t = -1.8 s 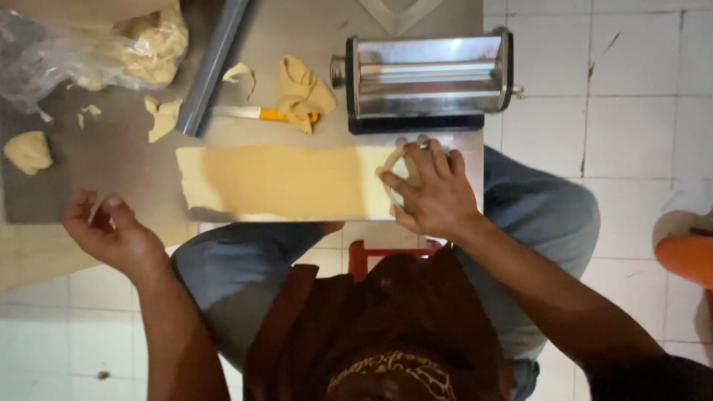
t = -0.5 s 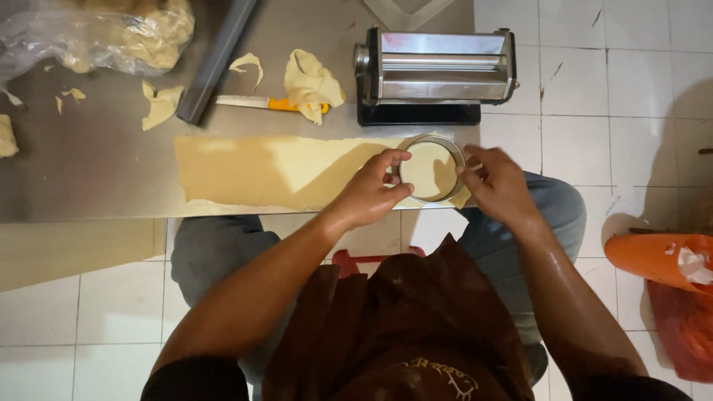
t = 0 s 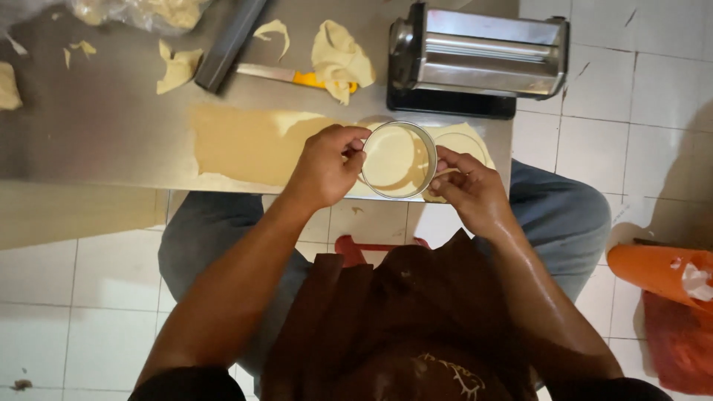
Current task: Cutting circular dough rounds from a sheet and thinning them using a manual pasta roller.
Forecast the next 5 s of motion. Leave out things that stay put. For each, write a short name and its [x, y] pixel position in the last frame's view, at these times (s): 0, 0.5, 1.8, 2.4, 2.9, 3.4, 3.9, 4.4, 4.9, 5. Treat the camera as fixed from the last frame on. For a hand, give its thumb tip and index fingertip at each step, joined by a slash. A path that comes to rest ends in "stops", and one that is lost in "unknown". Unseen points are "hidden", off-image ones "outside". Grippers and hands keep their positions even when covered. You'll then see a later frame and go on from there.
round metal ring cutter: [398, 159] [393, 157] [388, 153] [389, 161] [390, 158] [330, 150] [319, 148] [318, 150] [311, 147] [313, 148]
left hand: [359, 153]/[367, 135] [363, 156]/[369, 145] [295, 65]/[290, 32] [341, 146]/[340, 136] [362, 161]/[360, 144] [296, 139]/[297, 131] [281, 140]/[285, 127] [280, 136]/[275, 122] [233, 86]/[203, 43] [221, 71]/[191, 33]
right hand: [435, 185]/[438, 149] [431, 177]/[431, 145] [355, 176]/[349, 140] [359, 178]/[350, 145] [422, 168]/[433, 140] [377, 170]/[371, 138] [367, 171]/[358, 136] [365, 159]/[367, 120] [283, 174]/[271, 139] [289, 177]/[272, 140]

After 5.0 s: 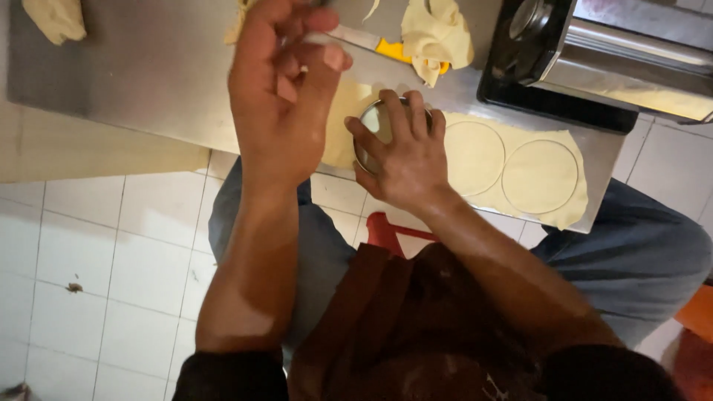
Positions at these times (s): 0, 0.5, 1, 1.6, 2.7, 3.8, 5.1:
round metal ring cutter: [393, 136] [394, 146] [398, 156] [394, 149] [289, 123] [282, 130] [292, 128]
left hand: [335, 50]/outside [283, 10]/[276, 50] [341, 129]/[331, 116] [370, 136]/[366, 115] [263, 103]/[270, 109] [181, 22]/[156, 6] [233, 60]/[240, 52]
right hand: [359, 163]/[351, 121] [363, 173]/[348, 128] [359, 172]/[353, 130] [435, 160]/[438, 131] [353, 146]/[341, 106] [269, 175]/[254, 96] [282, 160]/[247, 112]

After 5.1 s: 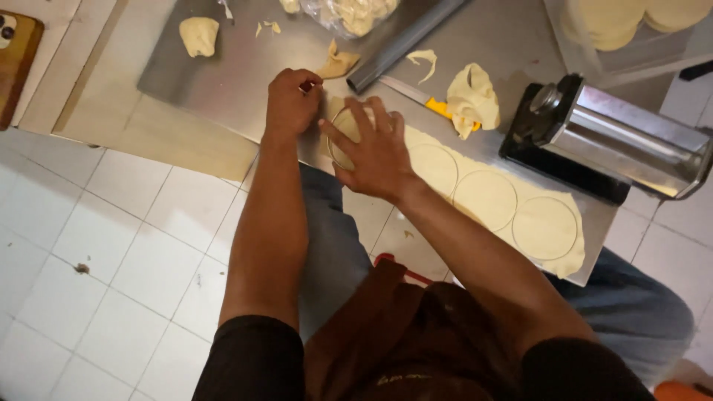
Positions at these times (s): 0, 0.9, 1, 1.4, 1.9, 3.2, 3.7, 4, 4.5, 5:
round metal ring cutter: [361, 136] [487, 46] stops
yellow-handled knife: [430, 104] [430, 104] [430, 104] [430, 104] [430, 104] [486, 49] [395, 57] [347, 76] [332, 86] [329, 89]
left hand: [315, 87]/[322, 83] [333, 92]/[336, 98] [334, 88]/[333, 96] [341, 92]/[346, 93] [333, 99]/[332, 95] [330, 136]/[314, 129] [319, 135]/[312, 122] [326, 120]/[309, 125] [329, 129]/[306, 123] [329, 129]/[305, 123]
right hand: [336, 165]/[323, 123] [391, 109]/[383, 113] [392, 111]/[390, 121] [401, 110]/[384, 93] [454, 87]/[438, 68] [529, 20]/[546, 13] [417, 32]/[428, 18] [363, 58]/[371, 39] [340, 66]/[349, 50] [332, 73]/[338, 54]

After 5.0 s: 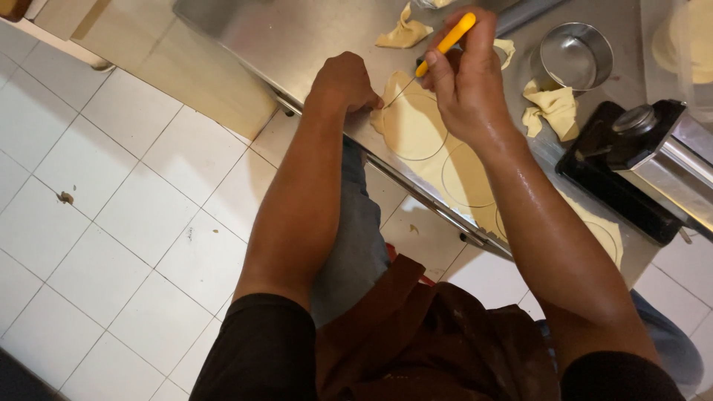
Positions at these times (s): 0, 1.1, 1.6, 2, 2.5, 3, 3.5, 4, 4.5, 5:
yellow-handled knife: [426, 67] [451, 47] [463, 39] [474, 43] [507, 62] outside outside outside outside outside
left hand: [383, 109]/[359, 97] [380, 110]/[355, 99] [380, 110]/[358, 102] [381, 109]/[357, 98] [381, 109]/[355, 97] [383, 95]/[365, 88] [436, 90]/[436, 92] [460, 117]/[461, 113] [463, 116]/[460, 119] [466, 109]/[472, 95]
right hand: [432, 49]/[448, 27] [451, 25]/outside [462, 23]/outside [469, 30]/outside [493, 48]/[519, 36] outside/[700, 155] [661, 216]/outside outside outside outside

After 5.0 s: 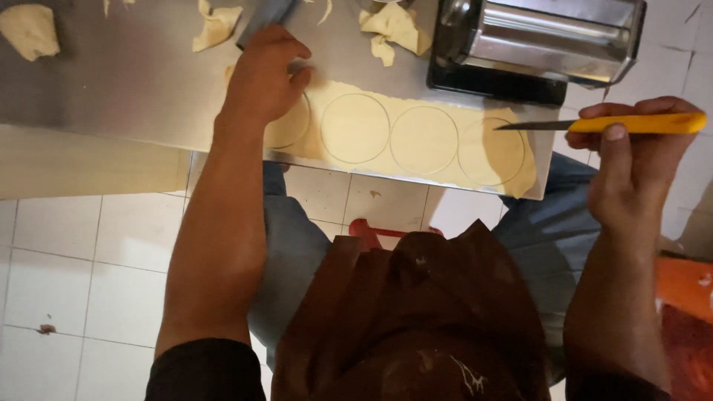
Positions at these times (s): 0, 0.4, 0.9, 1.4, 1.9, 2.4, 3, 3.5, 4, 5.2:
yellow-handled knife: [590, 125] [567, 148] [556, 127] [539, 121] [534, 120] [531, 106] [544, 99] [543, 119] [512, 117] [441, 108]
left hand: [308, 72]/[307, 56] [323, 78]/[320, 66] [300, 79]/[320, 73] stops
right hand: [617, 125]/[638, 114] [586, 159]/[606, 145] [580, 134]/[599, 116] [552, 122]/[570, 102] [541, 120]/[563, 101] [512, 107]/[542, 88] [529, 100]/[556, 81] [532, 120]/[544, 100] [501, 120]/[517, 104] [434, 114]/[441, 95]

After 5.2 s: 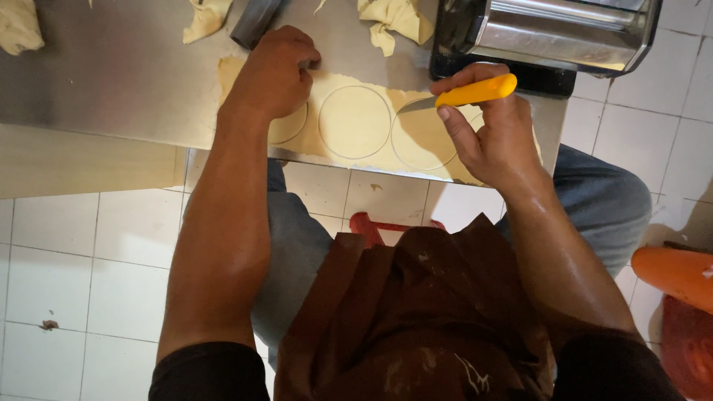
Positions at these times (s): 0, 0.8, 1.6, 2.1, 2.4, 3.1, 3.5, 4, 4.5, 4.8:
yellow-handled knife: [450, 99] [445, 104] [457, 81] [470, 73] [479, 69] [439, 71] [379, 77] [348, 90] [362, 87] [359, 83]
left hand: [298, 69]/[318, 62] [299, 71]/[317, 63] [299, 70]/[317, 64] [300, 69]/[317, 61] [299, 70]/[317, 62] [320, 70]/[328, 71] [309, 69]/[324, 78] [315, 75]/[325, 70] [296, 79]/[322, 65] [292, 69]/[318, 55]
right hand: [442, 106]/[450, 86] [437, 110]/[450, 87] [448, 87]/[462, 67] [461, 80]/[478, 58] [465, 75]/[488, 50] [432, 77]/[449, 59] [374, 84]/[384, 64] [345, 96]/[348, 76] [357, 94]/[365, 72] [353, 90]/[361, 67]

